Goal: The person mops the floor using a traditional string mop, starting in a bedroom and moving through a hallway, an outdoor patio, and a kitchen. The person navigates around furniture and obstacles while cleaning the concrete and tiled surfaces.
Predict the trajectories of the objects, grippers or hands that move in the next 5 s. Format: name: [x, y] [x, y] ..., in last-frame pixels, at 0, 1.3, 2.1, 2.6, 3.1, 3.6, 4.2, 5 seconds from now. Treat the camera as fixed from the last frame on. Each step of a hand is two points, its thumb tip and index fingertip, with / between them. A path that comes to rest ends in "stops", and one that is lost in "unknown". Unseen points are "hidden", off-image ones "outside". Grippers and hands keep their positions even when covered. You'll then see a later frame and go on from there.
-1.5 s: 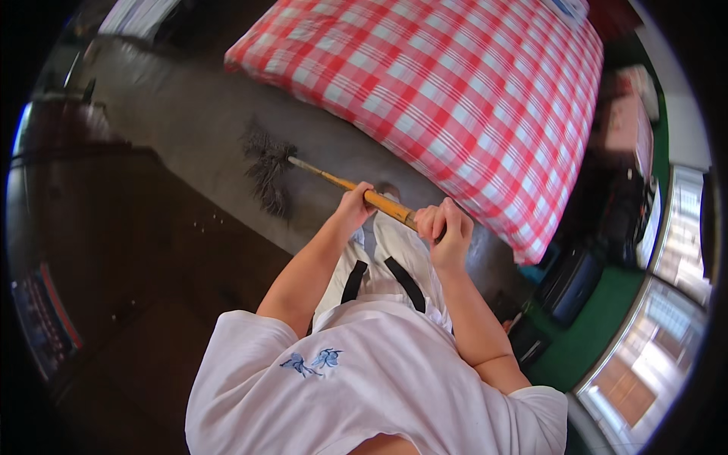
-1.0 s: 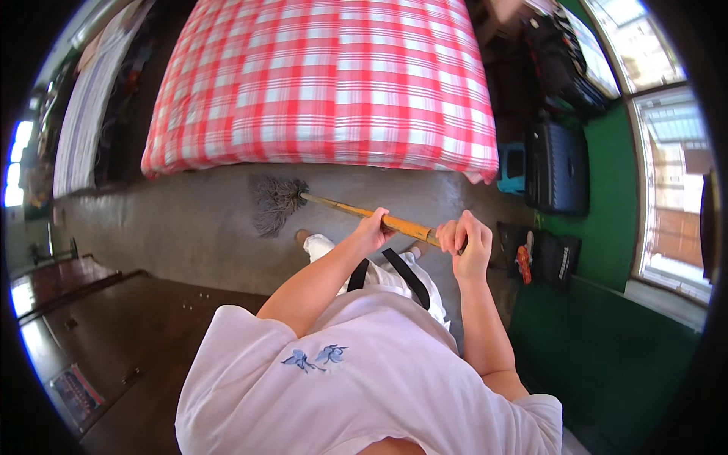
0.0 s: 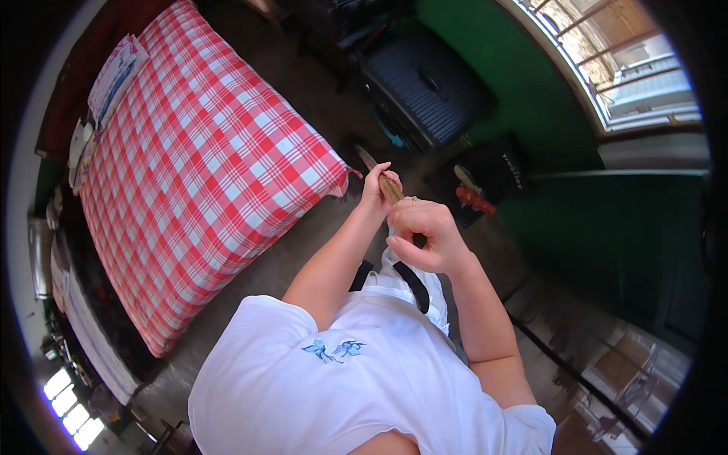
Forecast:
string mop with wooden handle: [375, 171] [318, 69] [265, 30] [235, 9] [229, 5] outside outside outside
left hand: [388, 163]/[382, 173] [349, 90]/[353, 95] [287, 46]/[289, 51] [256, 20]/[257, 24] [240, 15]/[243, 18] outside/[220, 3] [232, 2]/[231, 3] outside
right hand: [397, 239]/[415, 240] [348, 106]/[354, 107] [275, 51]/[277, 52] [241, 22]/[244, 22] [231, 16]/[239, 14] outside outside outside

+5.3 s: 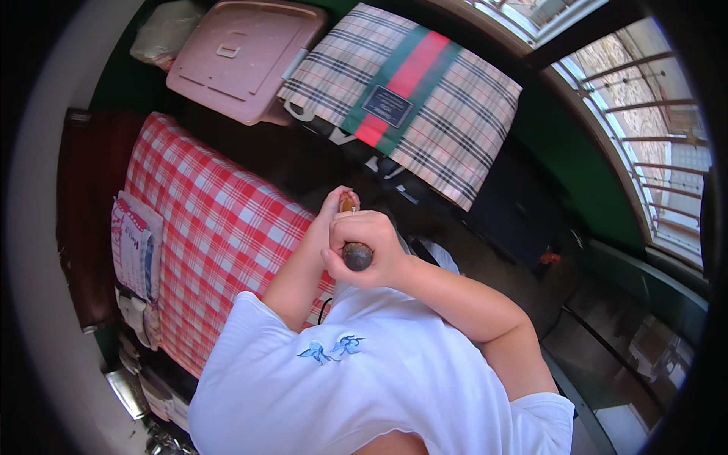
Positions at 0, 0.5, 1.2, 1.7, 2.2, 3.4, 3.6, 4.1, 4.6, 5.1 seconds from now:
string mop with wooden handle: [348, 206] [450, 255] [523, 287] [540, 330] [584, 370] [626, 369] [628, 355] [625, 340] [615, 355] [614, 361]
small black folding chair with colorful items on its seat: [554, 253] [554, 253] [554, 253] [554, 253] [554, 253] [554, 253] [554, 253] [562, 271] [557, 263] [556, 260]
left hand: [349, 189]/[349, 194] [416, 221]/[417, 226] [489, 258]/[489, 260] [513, 302]/[511, 305] [569, 350]/[568, 353] [547, 291]/[541, 291] [550, 275]/[540, 282] [542, 248]/[545, 248] [543, 234]/[545, 231] [552, 229]/[554, 229]
right hand: [329, 253]/[344, 254] [499, 303]/[502, 303] [572, 315]/[570, 319] [576, 351]/[574, 355] [602, 392]/[599, 395] [630, 363]/[627, 366] [628, 357]/[625, 362] [628, 362]/[624, 365] [616, 386]/[612, 387] [612, 386]/[608, 388]

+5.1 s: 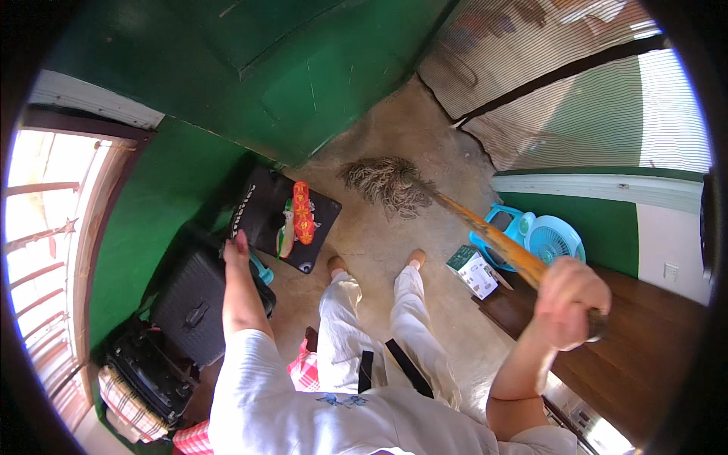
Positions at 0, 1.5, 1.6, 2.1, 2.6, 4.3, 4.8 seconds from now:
string mop with wooden handle: [475, 224] [555, 139] [553, 124] [532, 158] [526, 215] [601, 79] [606, 64]
left hand: [230, 239]/[233, 232] [528, 149]/[527, 147] [529, 133]/[527, 133] [512, 172]/[503, 159] [504, 236]/[499, 238] [632, 96]/[633, 100] [603, 81]/[604, 85]
right hand: [572, 303]/[566, 311] [581, 156]/[587, 154] [577, 132]/[583, 127] [546, 198]/[546, 202] [519, 268]/[518, 278] [599, 99]/[602, 101] [608, 74]/[610, 76]

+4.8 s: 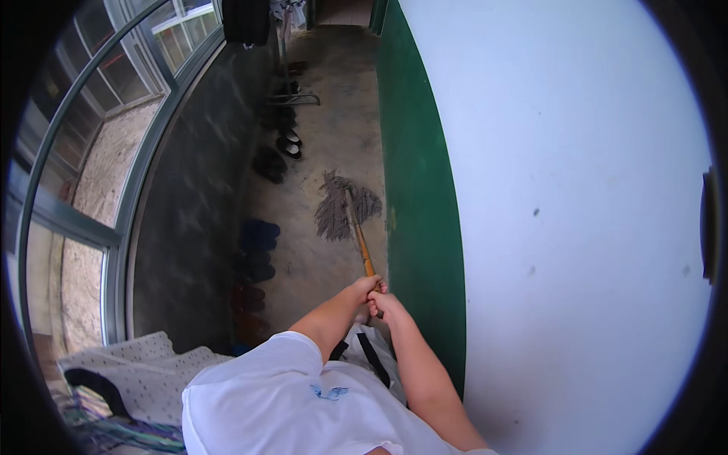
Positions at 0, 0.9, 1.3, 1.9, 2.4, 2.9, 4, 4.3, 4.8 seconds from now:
string mop with wooden handle: [359, 237] [350, 96] [360, 60] [356, 24] [368, 8] outside outside [445, 4] [455, 13]
left hand: [380, 274]/[384, 282] [353, 111]/[355, 114] [365, 71]/[367, 74] [357, 34]/[356, 36] [363, 15]/[361, 16] outside [418, 5]/[417, 4] [438, 18]/[438, 18] [444, 24]/[444, 23]
right hand: [368, 294]/[372, 295] [342, 110]/[345, 110] [358, 69]/[360, 70] [351, 26]/[352, 25] [357, 10]/[357, 10] outside outside outside [469, 2]/[470, 3]

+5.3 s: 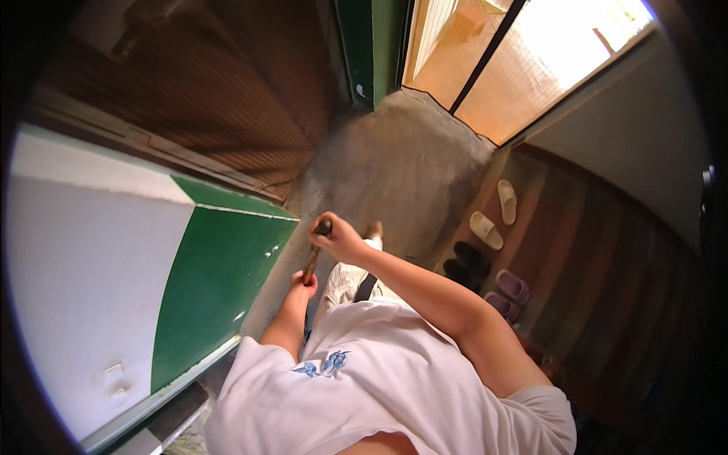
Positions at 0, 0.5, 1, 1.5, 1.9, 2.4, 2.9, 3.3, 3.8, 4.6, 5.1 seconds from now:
string mop with wooden handle: [311, 265] [425, 106] [498, 30] [505, 21] [495, 13] [506, 11] [513, 6] [541, 4] [572, 3] outside outside
orange mesh door curtain: [495, 57] [495, 57] [495, 57] [543, 31] [567, 80] hidden hidden hidden hidden hidden hidden
left hand: [304, 268]/[304, 269] [409, 127]/[408, 128] [488, 43]/[490, 45] [504, 12]/[508, 12] [496, 3]/[499, 2] [488, 29]/[489, 29] [496, 24]/[496, 25] [525, 17]/[526, 18] [561, 10]/[563, 11] [583, 7]/[584, 7] [578, 1]/[579, 1]
right hand: [312, 236]/[317, 229] [465, 64]/[469, 60] outside outside [596, 29]/[602, 31] outside outside outside outside outside outside

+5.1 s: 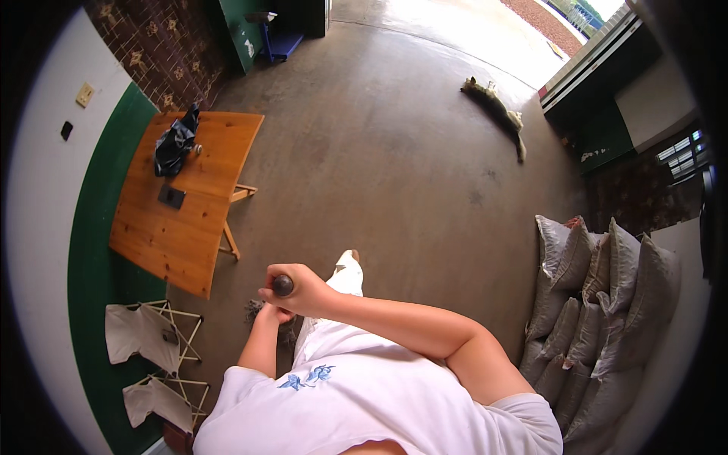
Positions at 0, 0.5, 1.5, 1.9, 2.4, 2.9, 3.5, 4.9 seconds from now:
string mop with wooden handle: [279, 305] [335, 163] [414, 12] outside outside outside [496, 6] [534, 22]
left hand: [289, 283]/[289, 288] [319, 195]/[321, 195] [401, 30]/[401, 30] [424, 11]/[425, 11] [427, 14]/[427, 12] [434, 12]/[435, 11] [485, 15]/[486, 15] [534, 36]/[533, 36]
right hand: [265, 292]/[276, 291] [348, 101]/[353, 104] outside outside outside outside outside [544, 10]/[543, 10]

